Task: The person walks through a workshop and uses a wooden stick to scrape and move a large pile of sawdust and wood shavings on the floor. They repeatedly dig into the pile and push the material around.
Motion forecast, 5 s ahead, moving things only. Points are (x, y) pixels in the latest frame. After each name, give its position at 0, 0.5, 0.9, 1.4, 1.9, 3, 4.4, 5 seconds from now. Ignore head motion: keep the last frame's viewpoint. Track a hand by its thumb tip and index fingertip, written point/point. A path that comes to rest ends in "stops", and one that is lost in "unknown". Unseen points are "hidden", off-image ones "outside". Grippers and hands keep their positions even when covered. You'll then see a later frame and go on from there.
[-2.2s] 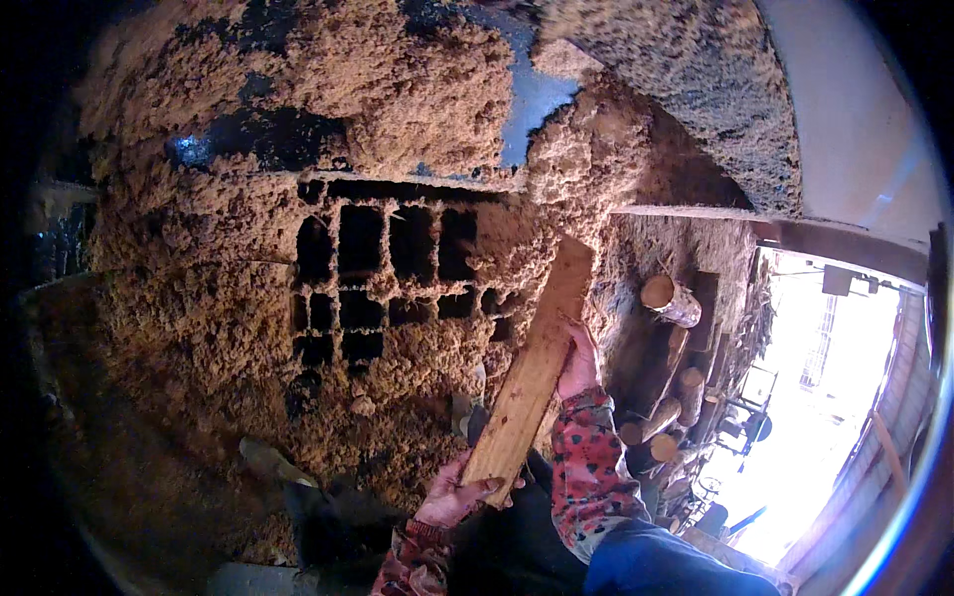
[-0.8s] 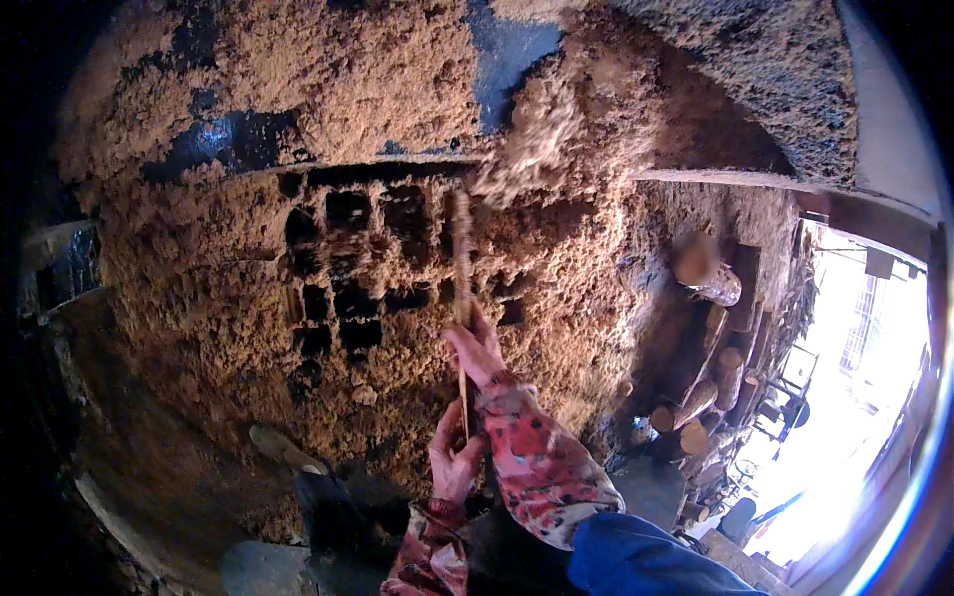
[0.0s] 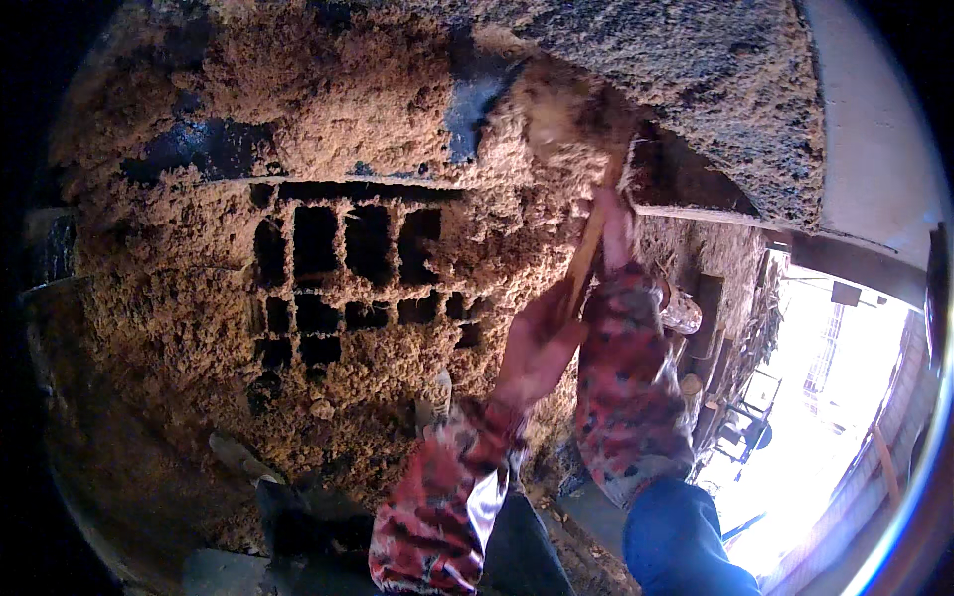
wooden slat with bark: (593, 235) (427, 299) (287, 182) (233, 359) (178, 408) (157, 513) (74, 409) (106, 392)
pile of sawdust: (470, 209) (383, 216) (290, 221) (290, 221) (290, 221) (290, 221) (290, 221) (126, 303)
left hand: (584, 322)/(574, 282) (454, 457)/(428, 416) (334, 368)/(298, 305) (305, 501)/(287, 463) (262, 551)/(239, 500) outside/(219, 591) (98, 480)/(79, 456) (113, 472)/(97, 438)
right hand: (596, 187)/(590, 187) (418, 313)/(427, 279) (273, 157)/(282, 164) (228, 380)/(246, 360) (176, 430)/(199, 382) (174, 533)/(178, 518) (73, 397)/(80, 380) (105, 378)/(117, 357)

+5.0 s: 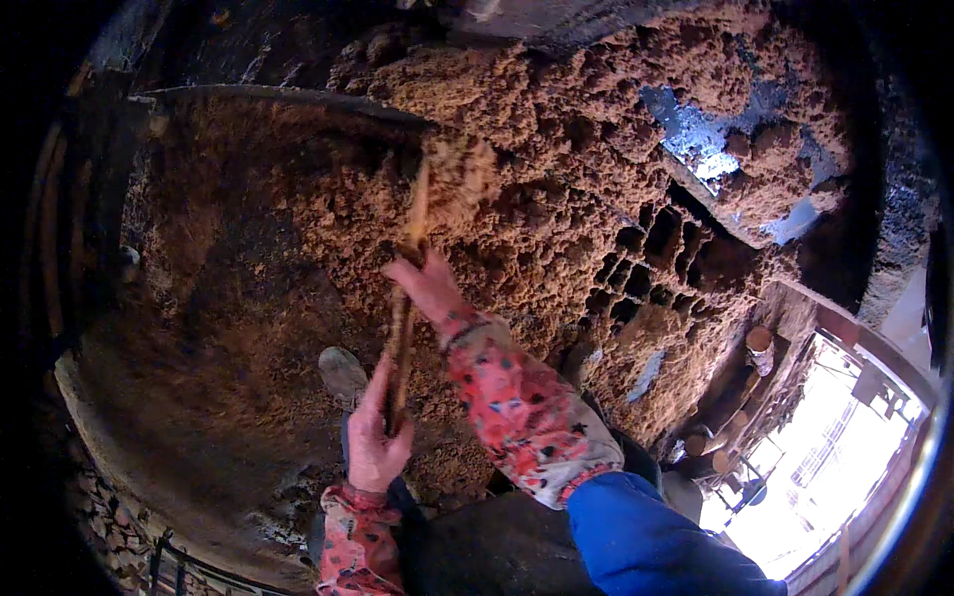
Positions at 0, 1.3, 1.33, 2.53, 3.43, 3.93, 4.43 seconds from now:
wooden slat with bark: (405, 291) (466, 319) (499, 327) (529, 372) (583, 329) (563, 195) (578, 228)
pile of sawdust: (507, 194) (511, 216) (516, 217) (536, 235) (570, 215) (576, 174) (612, 188)
left hand: (398, 416)/(387, 361) (478, 455)/(468, 404) (495, 455)/(490, 403) (531, 503)/(526, 456) (559, 496)/(563, 446) (573, 292)/(567, 228) (586, 341)/(584, 282)
right hand: (385, 268)/(400, 246) (449, 319)/(454, 312) (479, 319)/(480, 314) (516, 369)/(510, 374) (574, 335)/(565, 325) (550, 149)/(547, 161) (561, 189)/(548, 197)

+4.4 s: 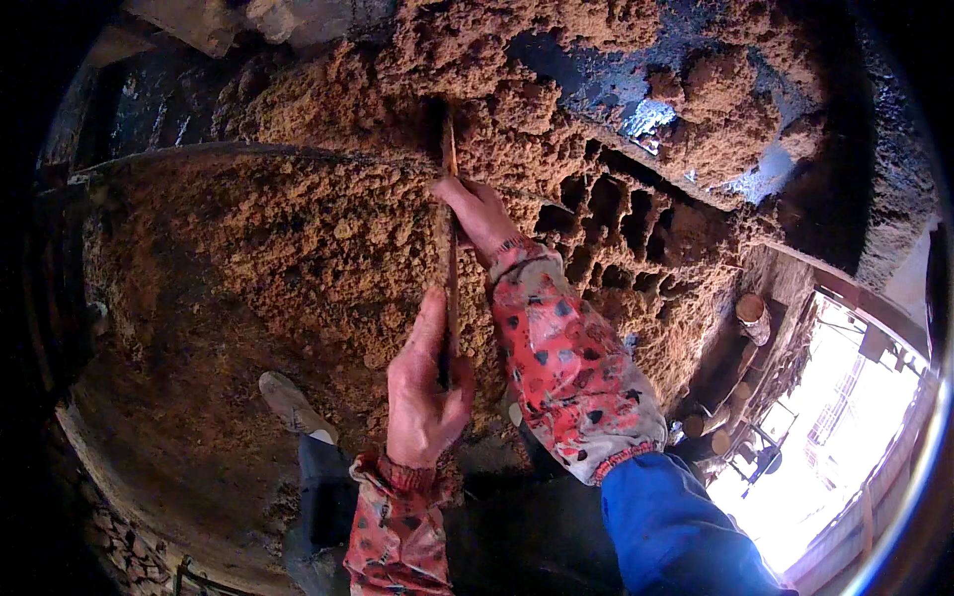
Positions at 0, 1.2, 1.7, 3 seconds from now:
wooden slat with bark: (450, 226) (264, 276) (282, 173) (536, 282)
pile of sawdust: (477, 171) (349, 173) (346, 139) (484, 193)
left hand: (454, 363)/(439, 295) (331, 467)/(281, 406) (268, 285)/(258, 237) (490, 444)/(493, 369)
right hand: (437, 183)/(438, 193) (246, 266)/(273, 250) (285, 134)/(304, 156) (539, 263)/(533, 269)

